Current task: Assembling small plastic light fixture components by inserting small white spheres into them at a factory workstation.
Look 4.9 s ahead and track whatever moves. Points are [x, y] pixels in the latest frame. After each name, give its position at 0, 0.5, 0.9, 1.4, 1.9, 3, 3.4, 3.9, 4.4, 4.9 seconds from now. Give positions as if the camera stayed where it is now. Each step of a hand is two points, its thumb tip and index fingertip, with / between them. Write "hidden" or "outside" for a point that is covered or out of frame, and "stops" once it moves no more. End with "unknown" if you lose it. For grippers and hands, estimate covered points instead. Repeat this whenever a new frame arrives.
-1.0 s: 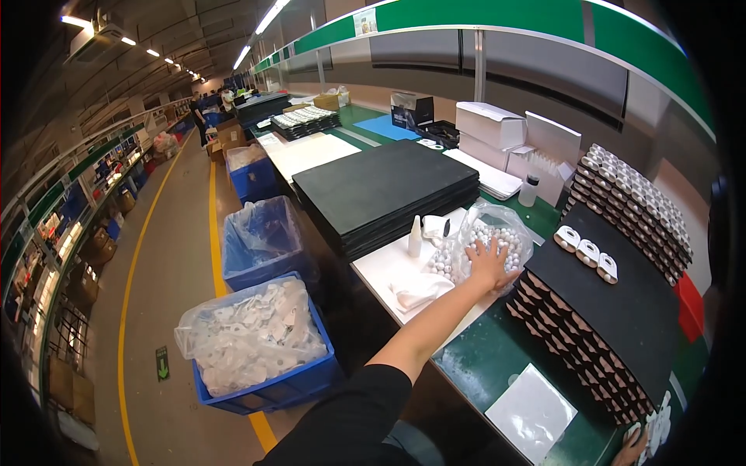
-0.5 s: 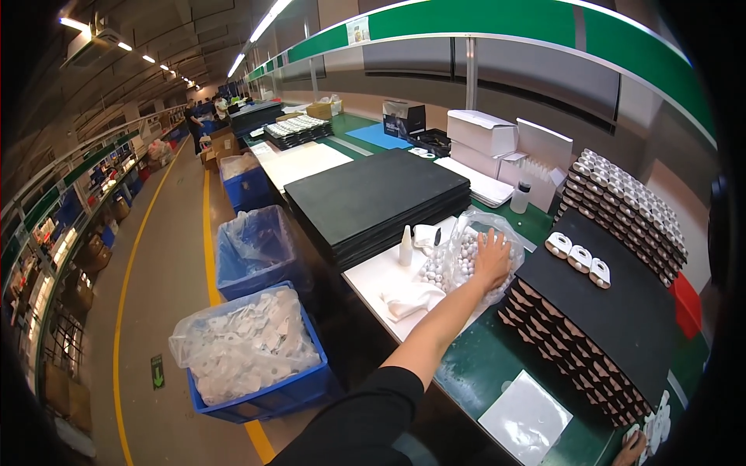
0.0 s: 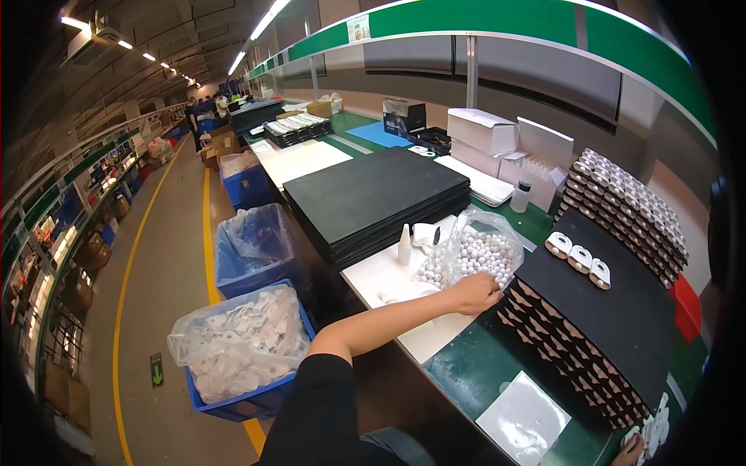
handful of small white spheres: hidden hidden hidden hidden hidden [482, 248] [517, 372] [553, 388] [544, 383] [546, 381]
white plastic fixture housing: [631, 437] [631, 436] [629, 436] [627, 441] [632, 443] [631, 436] [622, 457] outside [554, 417] [550, 416]
left hand: [496, 295]/[491, 295] [483, 255]/[484, 253] [488, 274]/[484, 263] [465, 226]/[458, 227] [485, 233]/[492, 221] [478, 226]/[492, 235] [536, 359]/[543, 366] [574, 380]/[574, 389] [565, 377]/[570, 376] [566, 374]/[565, 376]
right hand: [638, 435]/[641, 435] [637, 434]/[641, 431] [635, 439]/[636, 438] [633, 443]/[635, 442] [638, 435]/[639, 436] [636, 436]/[641, 433] [620, 465]/outside outside [554, 429]/[556, 422] [553, 427]/[553, 423]

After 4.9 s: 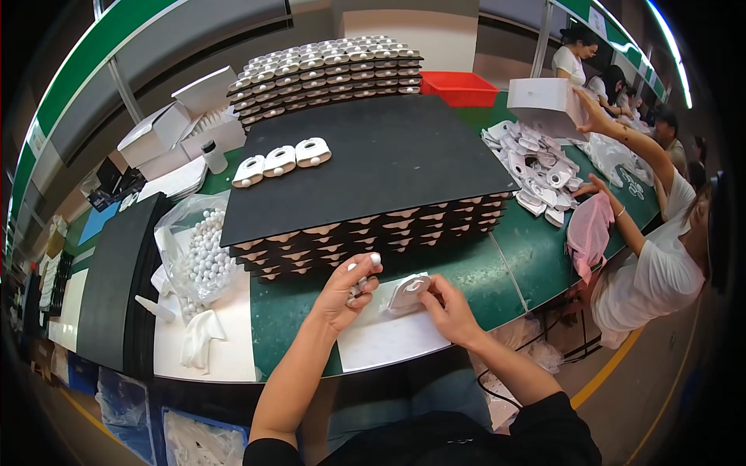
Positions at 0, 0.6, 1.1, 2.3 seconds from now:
handful of small white spheres: [359, 283] [364, 279] [378, 283] [367, 282]
white plastic fixture housing: [408, 292] [419, 288] [434, 273] [361, 141]
left hand: [370, 260]/[373, 259] [381, 271]/[385, 257] [404, 290]/[397, 279] [360, 250]/[373, 271]
right hand: [422, 296]/[419, 293] [425, 294]/[422, 288] [439, 276]/[432, 267] [374, 139]/[378, 128]

